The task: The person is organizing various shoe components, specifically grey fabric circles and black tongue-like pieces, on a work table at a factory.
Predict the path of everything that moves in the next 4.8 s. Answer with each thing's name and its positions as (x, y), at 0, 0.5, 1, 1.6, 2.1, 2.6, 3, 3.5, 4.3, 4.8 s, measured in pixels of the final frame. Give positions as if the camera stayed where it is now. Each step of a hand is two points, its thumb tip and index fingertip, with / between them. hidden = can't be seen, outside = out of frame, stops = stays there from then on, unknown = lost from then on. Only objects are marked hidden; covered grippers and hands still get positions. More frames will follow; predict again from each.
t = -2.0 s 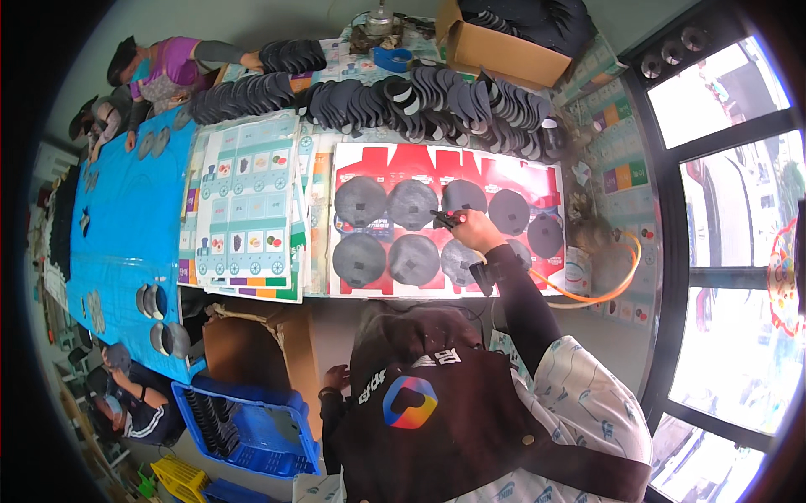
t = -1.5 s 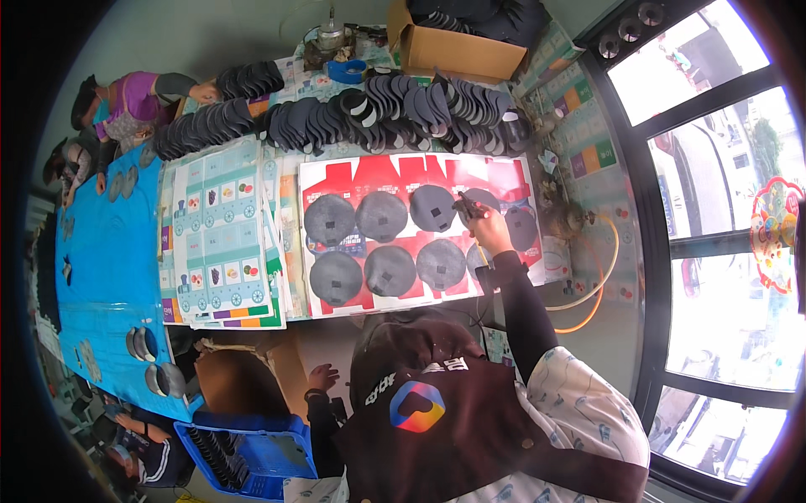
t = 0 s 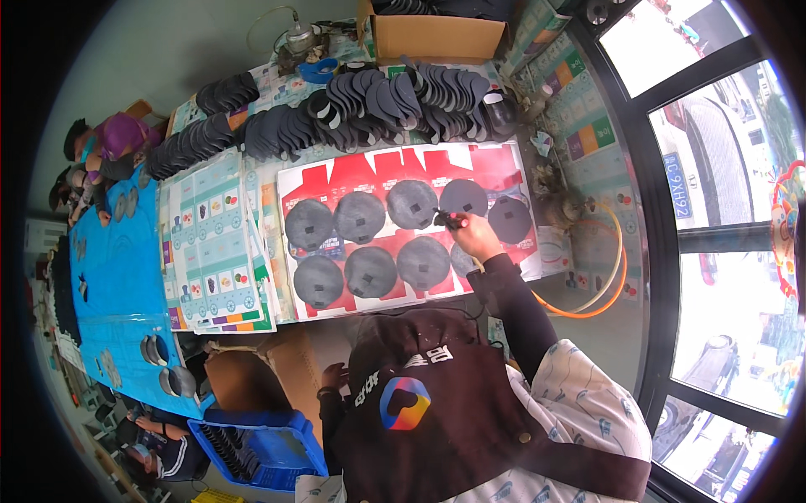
black spray gun: (448, 220) (495, 209) (505, 203) (500, 215) (498, 225) (533, 227) (549, 238) (542, 238) (545, 235) (534, 248)
left hand: (343, 364)/(344, 360) (347, 366)/(348, 355) (360, 356)/(362, 354) (373, 358)/(376, 358) (378, 360)/(379, 356) (367, 361)/(369, 357) (365, 342)/(370, 340) (366, 354)/(366, 352) (366, 355)/(366, 357) (363, 358)/(360, 360)
right hand: (452, 228)/(451, 223) (497, 218)/(495, 213) (510, 207)/(508, 204) (505, 225)/(504, 218) (506, 230)/(504, 222) (538, 240)/(538, 236) (554, 243)/(551, 237) (545, 247)/(543, 244) (550, 240)/(547, 239) (537, 262)/(534, 260)

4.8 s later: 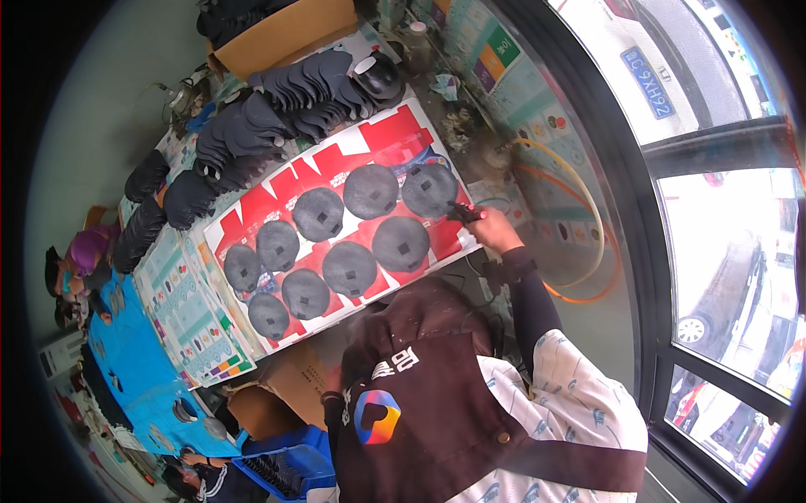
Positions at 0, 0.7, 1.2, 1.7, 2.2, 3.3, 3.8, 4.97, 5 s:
black spray gun: (463, 214) (484, 218) stops
grey fabric circle: (267, 316) (267, 316) (267, 316) (267, 316) (273, 316) (224, 333) (134, 296) (145, 288) (145, 288)
grey fabric circle: (305, 294) (305, 294) (305, 294) (305, 294) (305, 294) (266, 320) (164, 284) (168, 261) (168, 261)
left hand: (345, 368)/(345, 371) (254, 337)/(248, 330) (256, 319)/(251, 306) (267, 345)/(264, 336) (283, 347)/(286, 343) (216, 343)/(218, 345) (132, 313)/(131, 312) (171, 306)/(167, 306) (173, 309)/(169, 308)
right hand: (469, 230)/(468, 227) (446, 234)/(441, 212) (326, 296)/(323, 287) (295, 319)/(298, 318) (297, 320)/(302, 317) (256, 308)/(254, 300) (160, 269)/(161, 264) (172, 268)/(170, 259) (173, 276)/(171, 267)

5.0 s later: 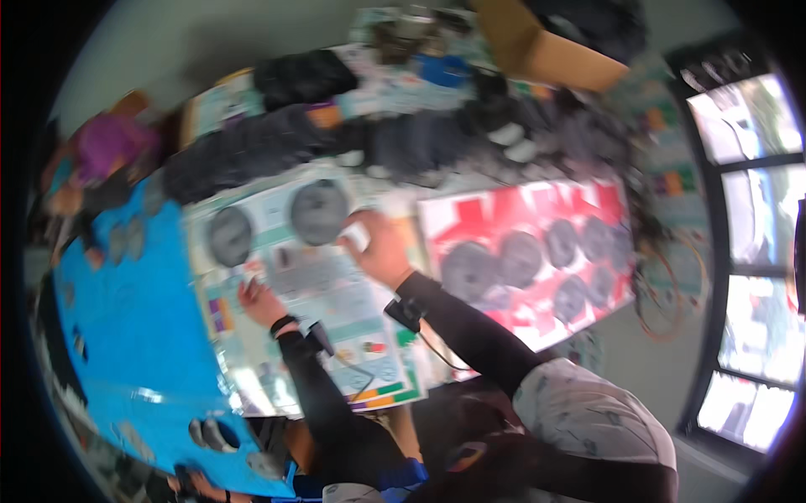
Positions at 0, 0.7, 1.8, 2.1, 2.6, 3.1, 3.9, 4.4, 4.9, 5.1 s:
grey fabric circle: (469, 270) (469, 270) (434, 277) (453, 269) (378, 289) (242, 298) (252, 292) stops
grey fabric circle: (519, 259) (519, 259) (505, 268) (513, 262) (517, 247) (329, 279) (344, 276) stops
left hand: (258, 281)/(250, 278) (477, 252)/(482, 235) (436, 308)/(437, 315) (456, 294)/(450, 305) (364, 305)/(364, 305) (247, 328)/(249, 320) (258, 332)/(247, 324) (464, 321)/(458, 315) (527, 245)/(517, 237) (528, 242)/(519, 238)
right hand: (351, 239)/(352, 224) (517, 251)/(509, 235) (495, 241)/(493, 238) (501, 241)/(499, 233) (516, 250)/(516, 239) (364, 264)/(366, 260) (368, 260)/(372, 247) (601, 367)/(593, 369) (628, 313)/(627, 307) (617, 294)/(616, 292)

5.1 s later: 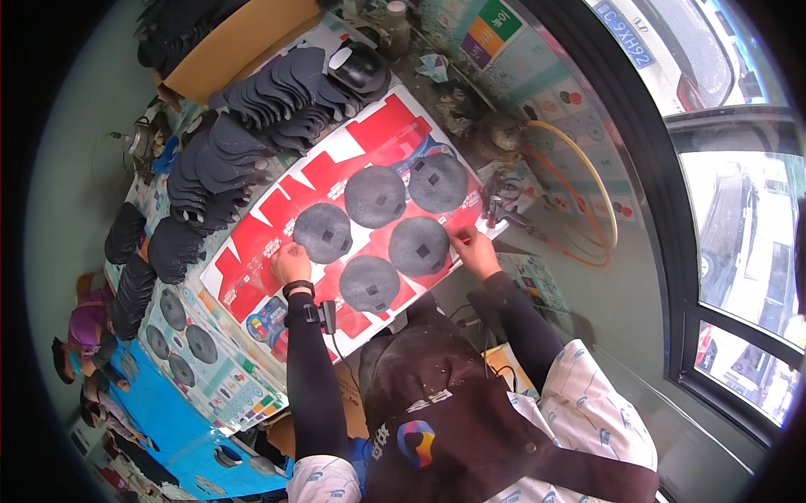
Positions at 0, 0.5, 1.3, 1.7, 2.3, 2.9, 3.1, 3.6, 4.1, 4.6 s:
grey fabric circle: (322, 233) (321, 234) (310, 240) (233, 372) (189, 413) (211, 400) stops
grey fabric circle: (418, 246) (417, 246) (420, 252) (327, 294) (214, 389) (232, 379) stops
left hand: (300, 246)/(294, 244) (295, 243)/(293, 246) (286, 251)/(290, 251) (243, 381)/(239, 375) (203, 416)/(197, 413) (224, 405)/(221, 403) (229, 415)/(224, 413) (269, 362)/(261, 355) (356, 318)/(358, 317) (357, 315)/(361, 315)
right hand: (455, 239)/(457, 235) (435, 217)/(434, 216) (439, 235)/(441, 237) (350, 282)/(348, 277) (226, 374)/(228, 371) (247, 366)/(244, 364) (253, 370)/(241, 365) (368, 332)/(363, 322) (482, 216)/(484, 211) (459, 184)/(457, 182)

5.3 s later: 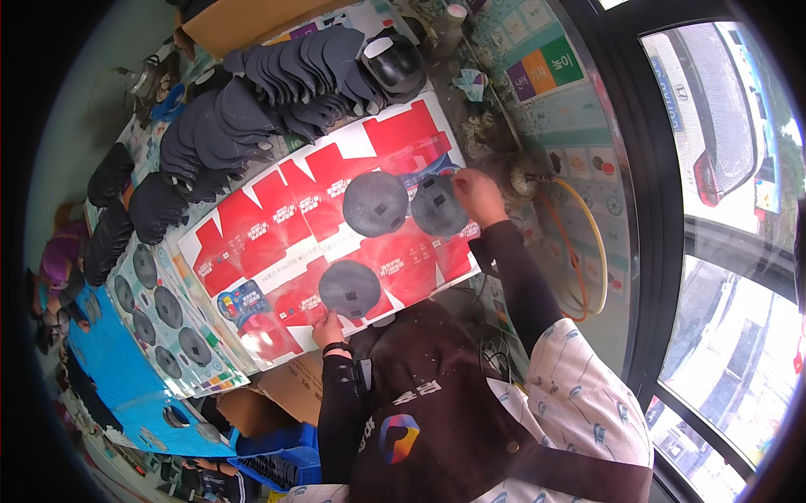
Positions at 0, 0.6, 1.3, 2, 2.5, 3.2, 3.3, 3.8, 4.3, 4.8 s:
grey fabric circle: (123, 293) (123, 293) (123, 293) (123, 293) (123, 293) (123, 293) (123, 293) (123, 293) (123, 293) (122, 376)
grey fabric circle: (145, 265) (145, 265) (145, 265) (145, 265) (145, 265) (145, 265) (145, 265) (145, 265) (145, 265) (108, 334)
grey fabric circle: (144, 327) (144, 327) (144, 327) (144, 327) (144, 327) (144, 327) (144, 327) (144, 327) (144, 327) (144, 386)
grey fabric circle: (167, 307) (167, 307) (167, 307) (167, 307) (167, 307) (167, 307) (167, 307) (167, 307) (167, 307) (134, 343)
grey fabric circle: (167, 361) (167, 361) (167, 361) (167, 361) (167, 361) (167, 361) (167, 361) (167, 361) (167, 361) (175, 399)
grey fabric circle: (194, 346) (194, 346) (194, 346) (194, 346) (194, 346) (198, 345) (199, 343) (203, 344) (205, 336) (171, 352)
grey fabric circle: (349, 288) (348, 288) (256, 357) (156, 371) (173, 330) (175, 332) (175, 332) (175, 332) (175, 332) (161, 368)
grey fabric circle: (440, 206) (434, 208) (398, 245) (119, 332) (146, 298) (138, 313) (138, 313) (138, 313) (138, 313) (126, 366)
teal printed card sheet: (157, 319) (157, 319) (157, 319) (157, 319) (157, 319) (157, 319) (157, 319) (157, 319) (157, 327) (145, 367)
left hand: (330, 309)/(332, 312) (333, 305)/(333, 307) (252, 369)/(250, 359) (166, 383)/(155, 373) (184, 347)/(185, 348) (185, 351)/(186, 344) (185, 350)/(186, 343) (209, 374)/(208, 377) (197, 371)/(201, 368) (198, 387)/(197, 381)
right hand: (457, 184)/(456, 179) (437, 174)/(437, 172) (410, 222)/(408, 216) (116, 318)/(118, 316) (151, 281)/(147, 278) (207, 353)/(197, 350) (208, 351)/(199, 348) (201, 352)/(192, 345) (206, 335)/(197, 329) (262, 305)/(256, 300)

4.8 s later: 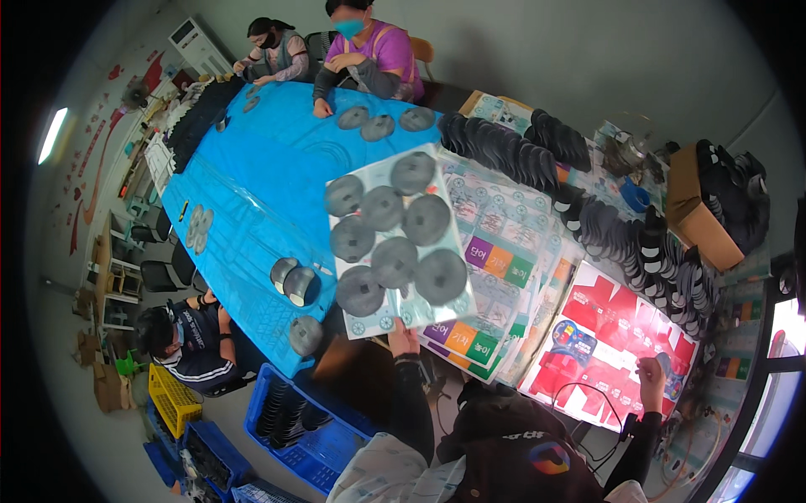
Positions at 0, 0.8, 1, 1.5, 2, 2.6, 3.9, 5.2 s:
grey fabric circle: (344, 195) (364, 170) (364, 170) (364, 170) hidden hidden hidden hidden
grey fabric circle: (413, 172) (413, 203) (413, 203) (413, 203) hidden hidden hidden hidden
grey fabric circle: (353, 238) (351, 201) (351, 201) (351, 201) hidden hidden hidden hidden
grey fabric circle: (426, 219) (373, 221) (373, 221) (373, 221) hidden hidden hidden hidden
grey fabric circle: (360, 290) (317, 217) (317, 217) (317, 217) hidden hidden hidden hidden
grey fabric circle: (441, 277) (363, 257) (363, 257) (363, 257) hidden hidden hidden hidden
grey fabric circle: (394, 262) (336, 232) (336, 232) (336, 232) hidden hidden hidden hidden
grey fabric circle: (382, 207) (383, 186) (383, 186) (383, 186) hidden hidden hidden hidden
grey fabric circle: (662, 366) (662, 366) (662, 366) (652, 371) (650, 369) (628, 365) (239, 310) (276, 311)
teal printed card sheet: (393, 239) (271, 156) stops
left hand: (395, 318)/(396, 313) (413, 283)/(419, 279) (439, 360)/(442, 355) (464, 401)/(465, 395) (491, 413)/(490, 405) (496, 400)/(511, 393) (231, 323)/(224, 317) (276, 335)/(278, 329)
right hand: (643, 370)/(642, 364) (652, 409)/(649, 408) (656, 393)/(653, 393) (649, 386)/(646, 392) (650, 377)/(646, 385) (639, 369)/(629, 359) (445, 356)/(445, 354) (455, 355)/(454, 352)

